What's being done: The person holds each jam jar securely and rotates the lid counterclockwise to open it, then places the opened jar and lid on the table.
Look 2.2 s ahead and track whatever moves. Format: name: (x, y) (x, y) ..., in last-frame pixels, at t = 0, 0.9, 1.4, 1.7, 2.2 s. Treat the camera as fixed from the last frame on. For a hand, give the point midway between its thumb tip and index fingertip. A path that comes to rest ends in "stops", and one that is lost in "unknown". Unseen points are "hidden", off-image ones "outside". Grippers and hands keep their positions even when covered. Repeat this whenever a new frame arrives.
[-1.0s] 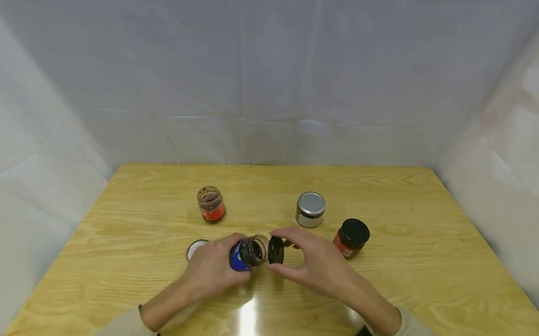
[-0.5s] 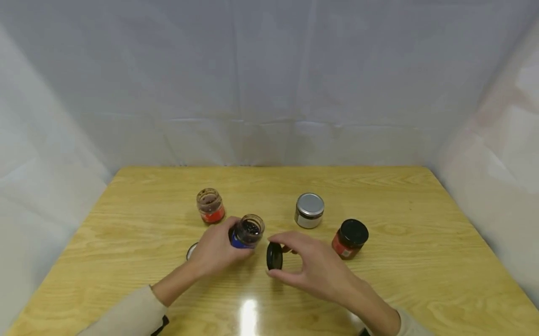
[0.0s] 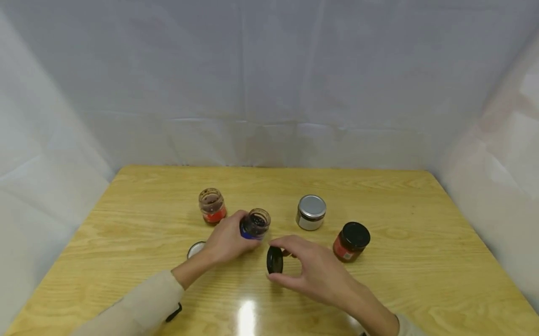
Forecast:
jam jar with blue label: (254, 225) (255, 213) stops
left hand: (250, 228) (251, 213) (252, 212) (253, 211) (251, 199)

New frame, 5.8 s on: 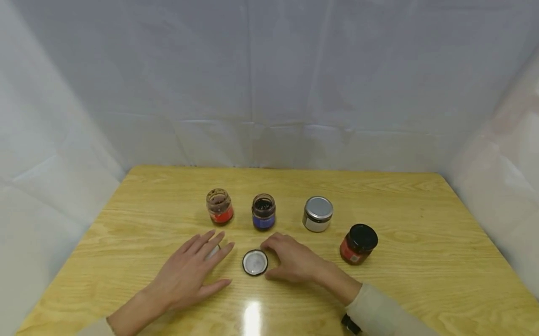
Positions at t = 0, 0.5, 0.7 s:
right hand: (257, 258) (265, 257) (272, 250)

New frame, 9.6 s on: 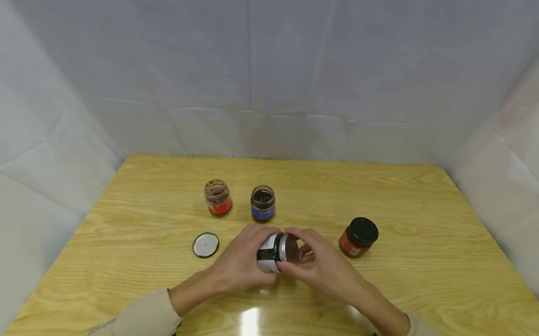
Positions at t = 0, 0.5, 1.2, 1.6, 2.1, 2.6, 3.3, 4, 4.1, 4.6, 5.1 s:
jam jar with white label: (271, 253) (271, 255) (271, 263) (272, 259) (270, 264) (269, 261) (270, 262) (271, 262) (271, 261) (272, 257) (273, 251)
silver metal lid: (289, 249) (287, 251) (287, 262) (289, 254) (288, 262) (287, 256) (288, 257) (293, 260) (294, 258) (305, 244) (315, 243)
left hand: (272, 251) (271, 251) (272, 261) (272, 258) (273, 264) (272, 260) (273, 263) (273, 263) (273, 261) (272, 257) (273, 249)
right hand: (274, 244) (273, 244) (272, 258) (275, 246) (274, 259) (275, 250) (275, 251) (277, 255) (279, 253) (291, 240) (302, 238)

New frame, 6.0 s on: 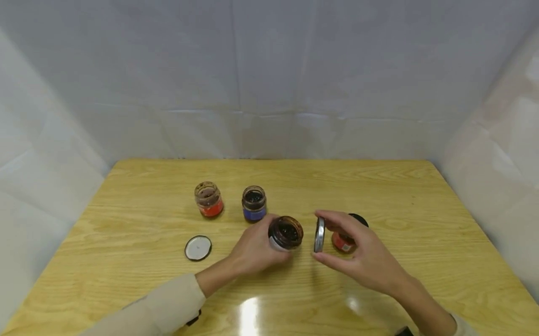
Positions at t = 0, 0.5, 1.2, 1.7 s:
jam jar with white label: (285, 234) (294, 228) (300, 219) (300, 213)
silver metal lid: (319, 235) (323, 237) (326, 243) (325, 245)
left hand: (280, 234) (288, 226) (294, 219) (295, 213)
right hand: (307, 231) (311, 232) (314, 238) (313, 240)

